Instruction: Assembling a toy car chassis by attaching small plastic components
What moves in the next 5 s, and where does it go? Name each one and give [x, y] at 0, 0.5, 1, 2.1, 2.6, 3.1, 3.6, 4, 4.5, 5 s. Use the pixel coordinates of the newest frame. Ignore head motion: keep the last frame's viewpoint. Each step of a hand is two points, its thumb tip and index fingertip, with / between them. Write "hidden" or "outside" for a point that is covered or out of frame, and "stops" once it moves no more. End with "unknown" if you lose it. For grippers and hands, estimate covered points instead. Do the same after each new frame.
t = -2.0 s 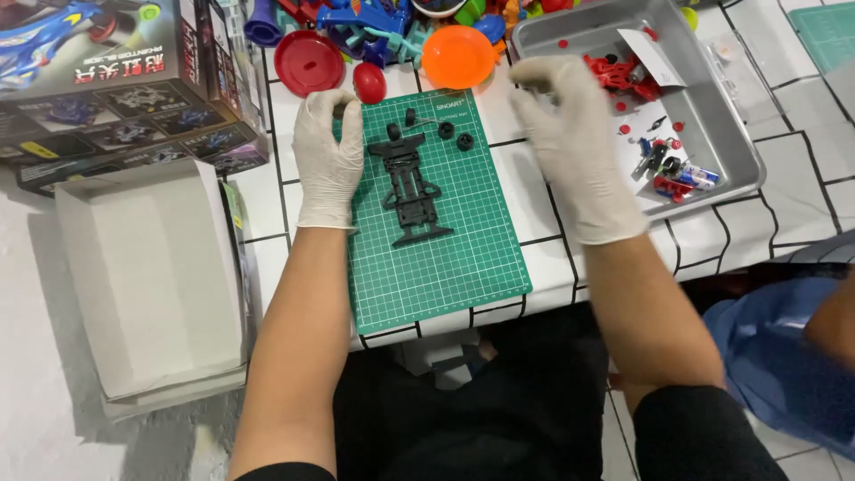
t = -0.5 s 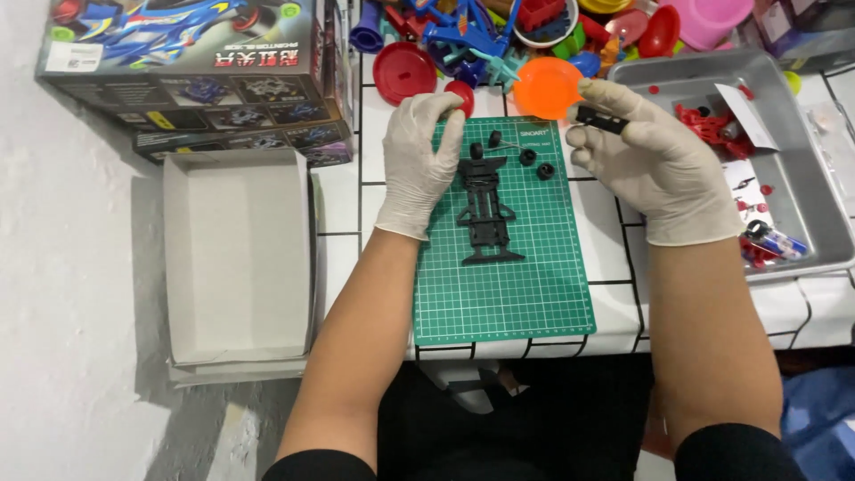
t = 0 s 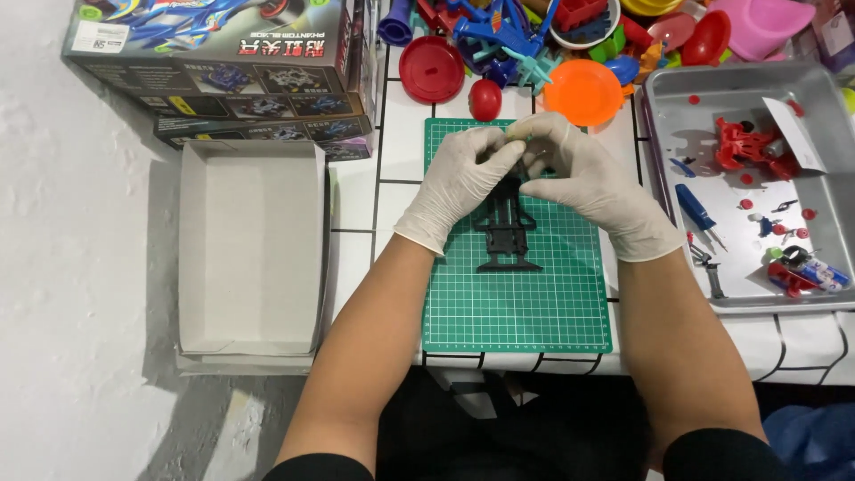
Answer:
small black plastic cover piece: [570, 137] [518, 140] [505, 174] [499, 180] stops
left hand: [523, 143]/[505, 164] [520, 138]/[514, 141] [491, 154]/[488, 159] [486, 185]/[490, 177] [484, 186]/[486, 184] [486, 187]/[486, 186] [486, 186]/[488, 185] stops
right hand: [514, 195]/[511, 133] [513, 160]/[519, 133] [518, 184]/[508, 165] [515, 188]/[504, 170] [513, 189]/[503, 172] [514, 188]/[502, 172] [512, 190]/[502, 174] [514, 189]/[503, 171] [513, 189]/[502, 172] [511, 196]/[501, 175]

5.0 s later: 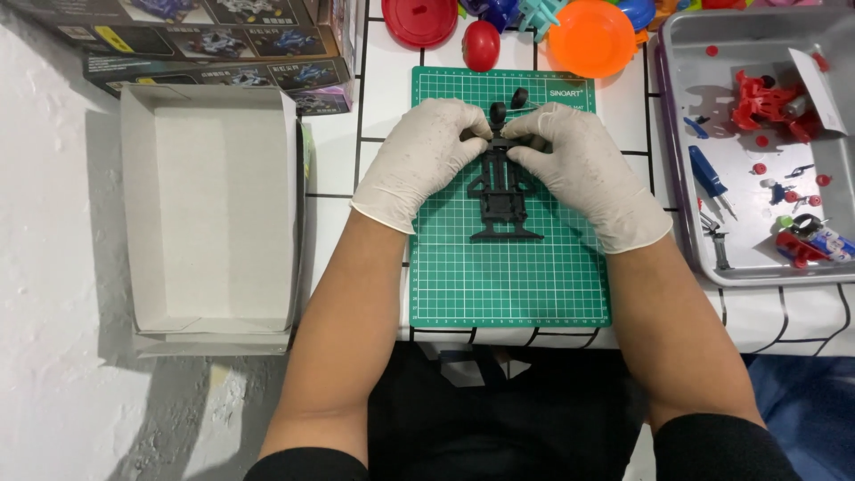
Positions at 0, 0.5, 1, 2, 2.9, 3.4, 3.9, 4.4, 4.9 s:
black toy car chassis: [501, 186] [505, 172] [505, 163] [510, 141] [505, 138] [507, 141] [507, 139] [504, 144] [512, 140]
small black plastic cover piece: [500, 142] [502, 120] [505, 112] [518, 93] stops
left hand: [482, 143]/[491, 144] [483, 128]/[490, 123] [490, 110]/[495, 101] [500, 91]/[500, 86] [503, 87]/[500, 77] [503, 86]/[505, 74] [504, 86]/[507, 74] [500, 92]/[501, 83] [510, 88]/[513, 100]
right hand: [510, 158]/[500, 133] [509, 139]/[511, 113] [513, 125]/[520, 101] [534, 96]/[550, 82] [532, 92]/[536, 93] [532, 96]/[531, 102] [531, 95]/[529, 100] [526, 103]/[534, 111] [535, 100]/[532, 102]

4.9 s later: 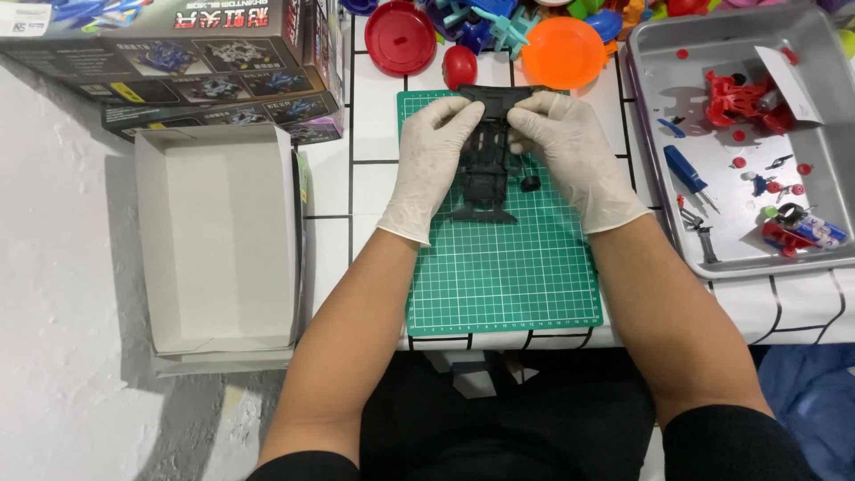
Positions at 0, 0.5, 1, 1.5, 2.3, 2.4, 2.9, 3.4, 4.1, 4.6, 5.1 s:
black toy car chassis: [488, 154] [488, 147] [492, 145] [498, 127] [500, 122] [503, 121] [506, 121] [507, 146] [502, 159] [498, 161] [479, 147]
left hand: [481, 106]/[486, 117] [481, 104]/[477, 103] [480, 102]/[476, 101] [495, 108]/[483, 93] [491, 110]/[481, 87] [497, 113]/[487, 88] [496, 111]/[491, 93] [487, 101]/[486, 102] [493, 108]/[488, 127] [491, 108]/[488, 129] [477, 96]/[486, 111]
right hand: [507, 115]/[505, 117] [499, 111]/[504, 104] [500, 107]/[502, 100] [510, 114]/[521, 95] [507, 122]/[513, 95] [509, 119]/[516, 94] [519, 114]/[522, 100] [513, 95]/[512, 92] [508, 136]/[492, 89] [514, 137]/[491, 98] [527, 125]/[499, 103]

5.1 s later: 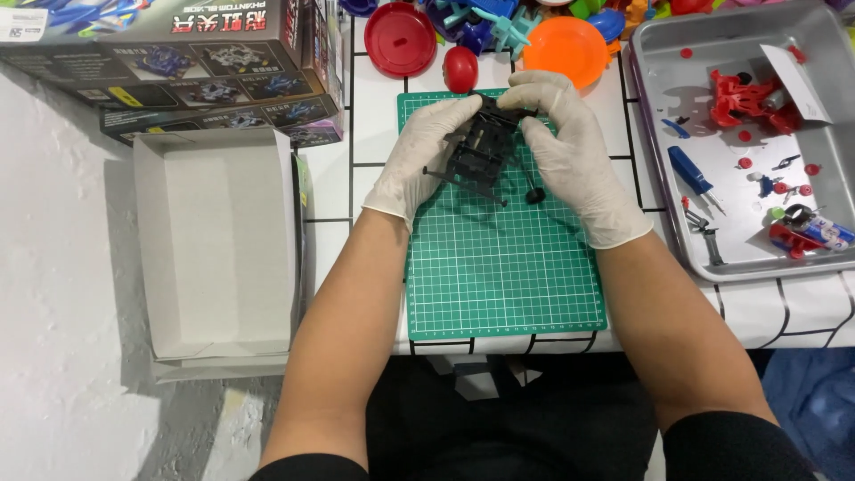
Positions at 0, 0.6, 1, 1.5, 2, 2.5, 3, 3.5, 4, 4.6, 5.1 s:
black toy car chassis: [482, 148] [487, 144] [494, 140] [491, 142] [493, 160] [505, 172] [501, 176] [510, 177] [503, 163] [483, 137] [476, 138]
left hand: [480, 96]/[490, 112] [474, 94]/[485, 105] [475, 96]/[485, 107] [487, 102]/[485, 107] [491, 108]/[480, 119] [505, 119]/[492, 136] [503, 121]/[491, 137] [505, 124]/[496, 137] [491, 112]/[481, 133] [459, 90]/[459, 102] [463, 97]/[462, 104]
right hand: [531, 126]/[503, 104] [513, 131]/[493, 101] [497, 124]/[498, 100] [485, 125]/[494, 98] [505, 128]/[497, 97] [508, 147]/[492, 102] [497, 151]/[488, 107] [502, 147]/[490, 111] [515, 118]/[508, 81] [508, 130]/[499, 96] [529, 111]/[519, 96]

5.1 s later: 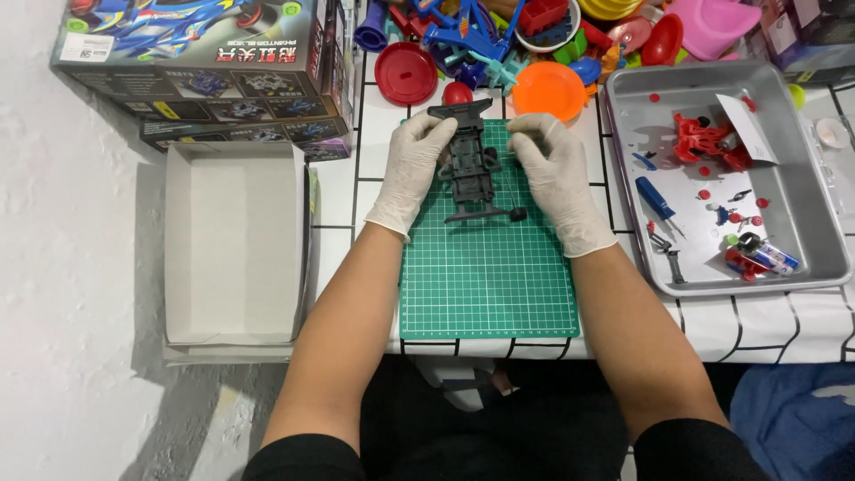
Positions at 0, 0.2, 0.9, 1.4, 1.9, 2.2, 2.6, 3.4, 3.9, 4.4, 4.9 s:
black toy car chassis: [468, 160] [463, 162] [461, 162] [461, 162] [465, 165] [462, 170] [468, 168] [488, 177] [500, 168] stops
left hand: [457, 124]/[456, 131] [455, 127]/[452, 130] [459, 124]/[454, 128] [459, 124]/[455, 128] [454, 120]/[459, 133] [449, 135]/[456, 142] [470, 134]/[473, 129] [488, 142]/[484, 148] [503, 153]/[496, 153] [502, 155]/[493, 158] [496, 139]/[499, 139]
right hand: [513, 139]/[505, 126] [563, 125]/[551, 121] [554, 134]/[544, 130] [560, 125]/[554, 120] [561, 130]/[554, 124] [557, 132]/[548, 125] [533, 131]/[528, 116] [504, 150]/[504, 158] [505, 147]/[510, 150] [508, 140]/[514, 140] [515, 147]/[517, 157]

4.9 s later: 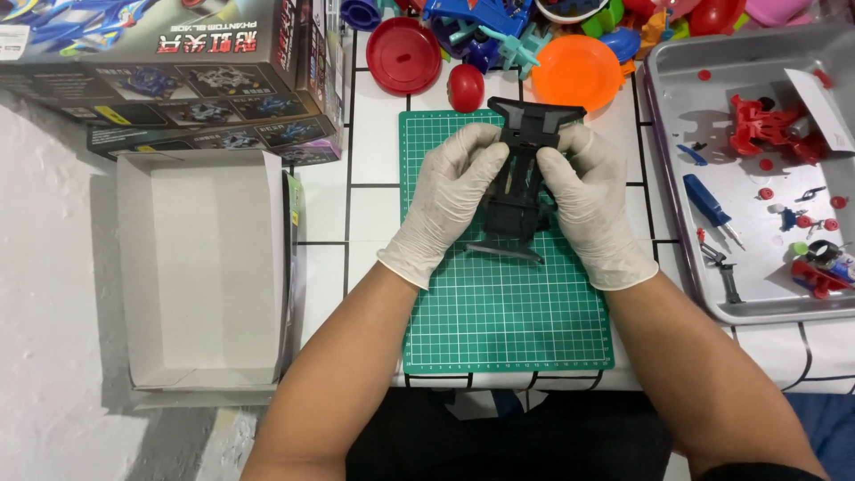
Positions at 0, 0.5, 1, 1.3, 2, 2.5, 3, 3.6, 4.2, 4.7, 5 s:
black toy car chassis: [518, 180] [509, 198] [512, 196] [524, 193] [538, 207] [531, 171] [478, 128] [467, 133] [485, 149] [490, 150] [502, 153]
black wheel with metal axle: [540, 223] [540, 223] [540, 223] [540, 223] [540, 223] [540, 223] [540, 223] [562, 178] [592, 129] [593, 127] [596, 118]
left hand: [513, 144]/[516, 143] [509, 148]/[520, 152] [513, 148]/[521, 152] [515, 150]/[514, 151] [521, 162]/[518, 170] [527, 155]/[525, 136] [456, 112]/[456, 96] [447, 115]/[461, 73] [466, 128]/[486, 99] [471, 130]/[490, 99] [486, 134]/[501, 104]
right hand: [536, 151]/[538, 161] [550, 162]/[536, 172] [554, 159]/[535, 170] [549, 153]/[545, 176] [544, 139]/[530, 130] [552, 126]/[539, 126] [542, 169]/[529, 161] [552, 194]/[546, 172] [584, 141]/[587, 101] [589, 140]/[586, 99] [597, 126]/[603, 88]

